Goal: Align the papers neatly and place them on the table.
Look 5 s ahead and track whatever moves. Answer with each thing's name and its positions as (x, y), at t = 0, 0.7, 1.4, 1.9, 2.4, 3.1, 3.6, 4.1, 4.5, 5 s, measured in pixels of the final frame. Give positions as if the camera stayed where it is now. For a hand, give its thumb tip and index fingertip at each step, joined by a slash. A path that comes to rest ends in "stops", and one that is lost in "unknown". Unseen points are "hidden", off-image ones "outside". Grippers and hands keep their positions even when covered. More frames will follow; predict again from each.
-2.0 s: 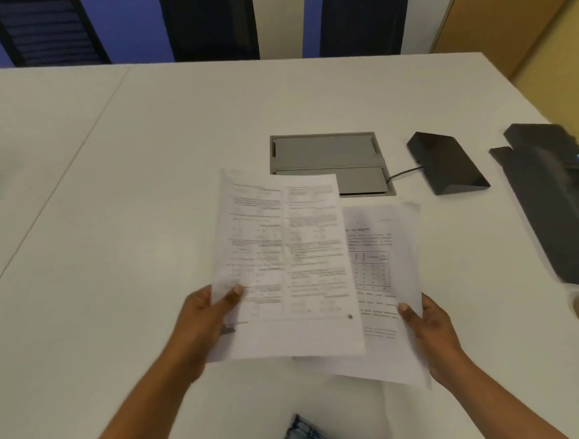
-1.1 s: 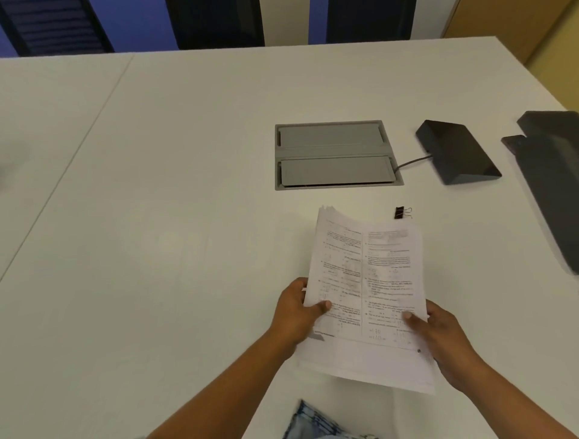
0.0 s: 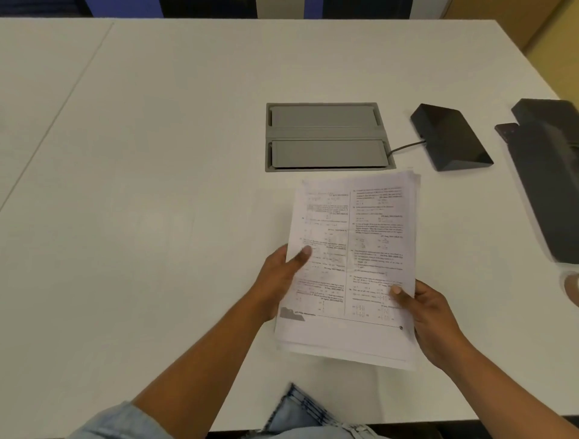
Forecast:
stack of printed papers: (351, 267) (329, 249) (326, 256) (330, 253) (304, 229) (322, 228) (321, 242) (305, 229) (306, 205) (324, 210)
left hand: (309, 246)/(317, 247) (303, 242)/(299, 231) (277, 210)/(293, 212) (296, 253)/(296, 246) (285, 236)/(281, 227) (265, 236)/(264, 217) (263, 240)/(269, 230) (252, 188)/(216, 148) (263, 211)/(263, 198) (294, 226)/(289, 209)
right hand: (392, 286)/(383, 274) (354, 247)/(359, 228) (361, 255)/(362, 234) (348, 259)/(351, 241) (356, 268)/(359, 271) (378, 248)/(377, 234) (370, 249)/(400, 214) (345, 222)/(335, 207) (347, 227)/(342, 212) (340, 235)/(341, 216)

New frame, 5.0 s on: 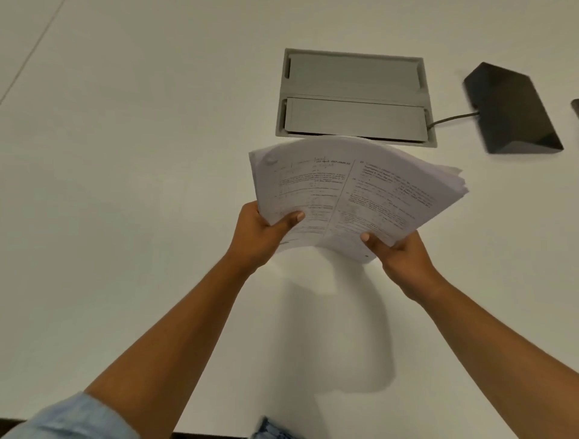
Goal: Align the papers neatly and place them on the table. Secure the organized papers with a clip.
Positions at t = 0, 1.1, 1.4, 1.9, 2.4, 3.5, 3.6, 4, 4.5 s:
stack of printed papers: (344, 195) (322, 238) stops
black binder clip: (428, 183) (428, 183) (427, 177) (403, 171) (330, 179) (305, 132) (302, 131) (298, 136) (301, 118)
left hand: (303, 212)/(298, 189) (290, 190)/(294, 183) stops
right hand: (361, 228)/(365, 205) (378, 223)/(383, 222) (418, 177)/(437, 174) (413, 179)/(418, 173) (343, 193)/(345, 188) (321, 157)/(323, 152) (318, 158)/(321, 151) (316, 166)/(318, 159) (346, 164)/(354, 158)

